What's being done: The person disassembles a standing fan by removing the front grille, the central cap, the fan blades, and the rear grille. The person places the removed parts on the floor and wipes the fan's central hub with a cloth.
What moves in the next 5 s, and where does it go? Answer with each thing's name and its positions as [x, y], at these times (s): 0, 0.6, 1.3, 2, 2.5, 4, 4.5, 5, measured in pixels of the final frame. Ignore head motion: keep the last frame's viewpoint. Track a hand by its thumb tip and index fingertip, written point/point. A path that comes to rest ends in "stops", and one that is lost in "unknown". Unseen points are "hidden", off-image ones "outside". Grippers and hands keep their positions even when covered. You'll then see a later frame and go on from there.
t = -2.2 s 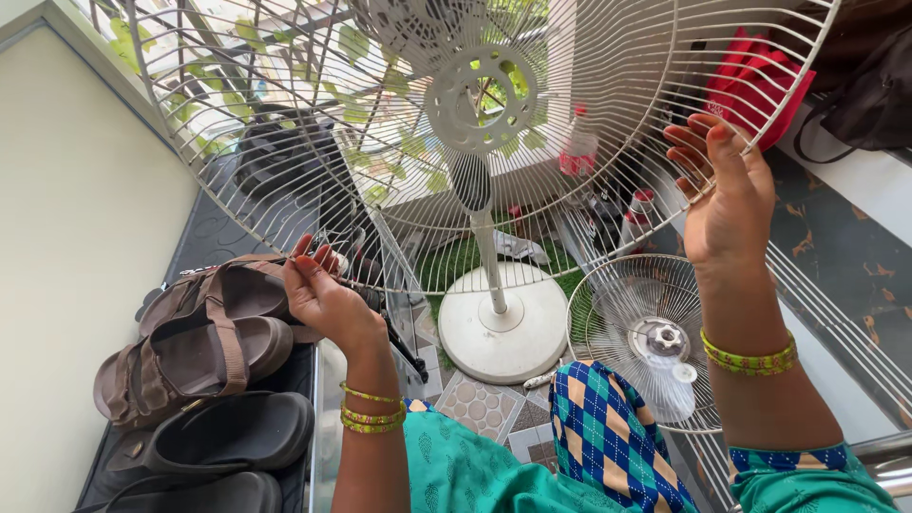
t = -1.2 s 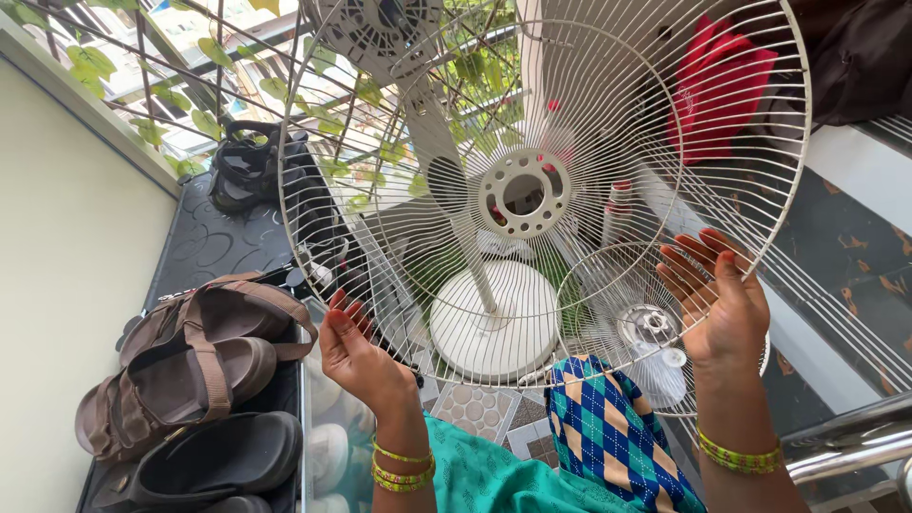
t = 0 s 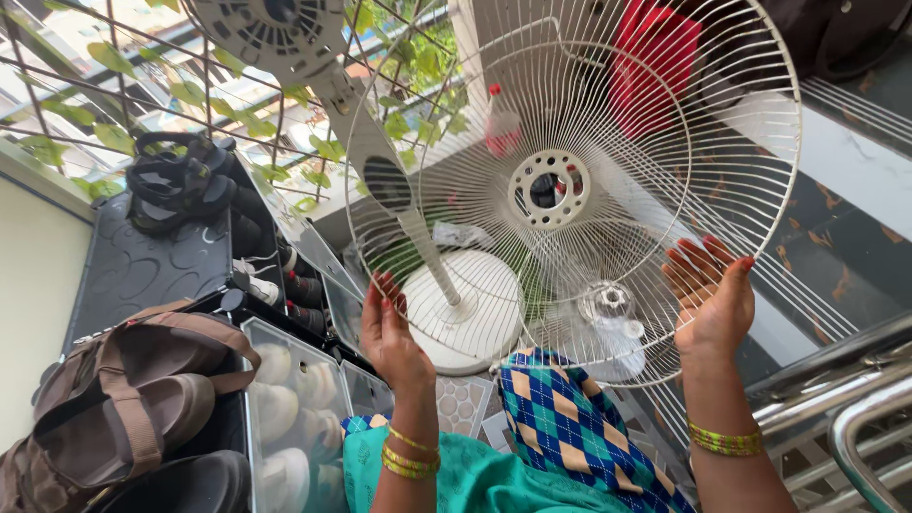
white wire rear fan grille: [550, 190] [595, 189] [598, 228] [607, 275] [609, 295] stops
left hand: [386, 301]/[376, 276] [450, 252]/[448, 235] [477, 269]/[482, 269] [510, 284]/[505, 295] [533, 291]/[508, 309] [535, 298]/[513, 315] stops
right hand: [754, 259]/[712, 240] [764, 271]/[728, 255] [731, 297]/[706, 289] [710, 329]/[691, 326] [706, 339]/[689, 339] [698, 344]/[695, 347] [692, 346]/[697, 347] [682, 340]/[713, 338]

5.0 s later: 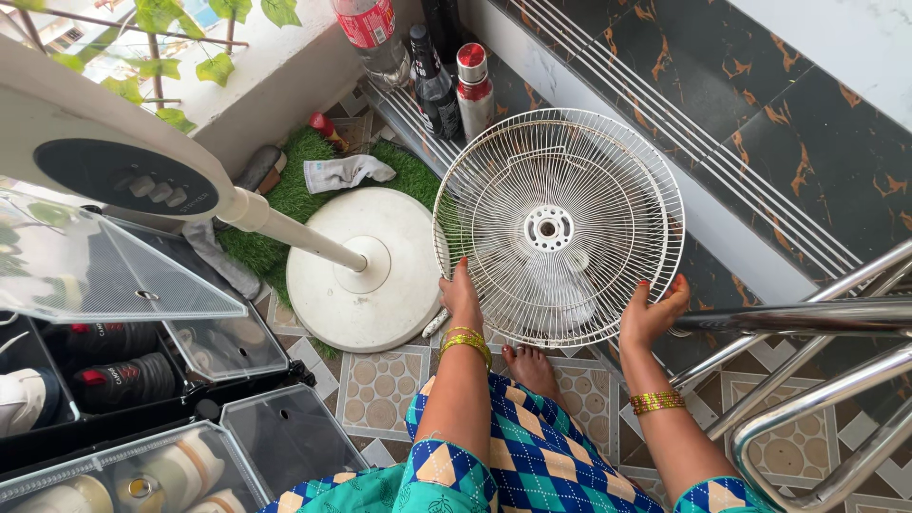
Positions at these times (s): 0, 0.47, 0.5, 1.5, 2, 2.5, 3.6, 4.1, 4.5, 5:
red, grey and black cloth: hidden hidden hidden hidden [411, 486] [437, 399] [327, 389] [305, 232] hidden hidden
left hand: [464, 260]/[441, 280] [509, 256]/[482, 248] [513, 254]/[490, 246] [432, 413]/[431, 421] [453, 441]/[451, 439] [433, 387]/[426, 385] [294, 414]/[274, 390] [257, 354]/[218, 324] [101, 318]/[43, 289] [143, 329]/[106, 303]
right hand: [645, 283]/[681, 276] [591, 283]/[624, 263] [582, 282]/[610, 261] [301, 331]/[292, 310] [332, 397]/[323, 375] [324, 377]/[321, 358] [352, 397]/[321, 370] [312, 224]/[297, 189] unknown

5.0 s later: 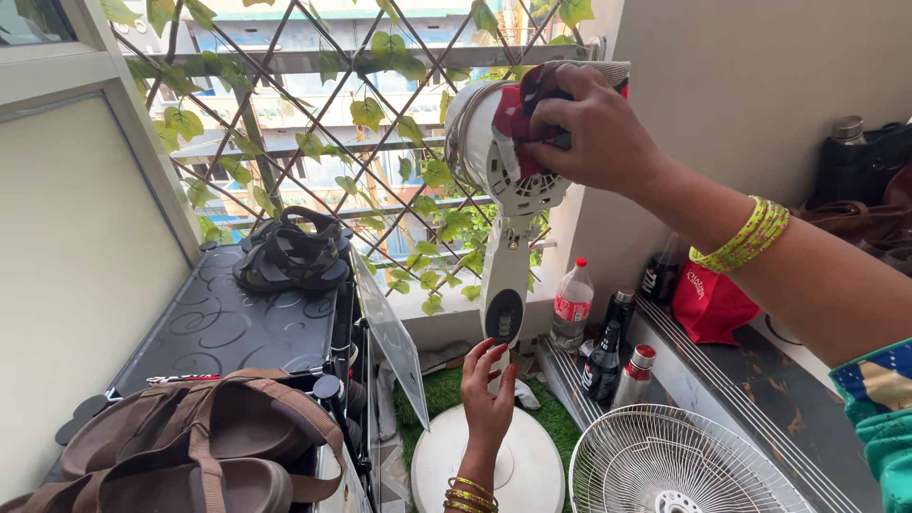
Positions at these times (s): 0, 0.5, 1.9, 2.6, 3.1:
red, grey and black cloth: [533, 117] [535, 125] [579, 85] [589, 154] [581, 133]
left hand: [510, 367]/[506, 346] [505, 337]/[497, 317] [523, 159]/[527, 108] stops
right hand: [527, 153]/[530, 127] [539, 140]/[526, 113] [575, 100]/[573, 78] [583, 166]/[592, 137] [588, 141]/[598, 121]

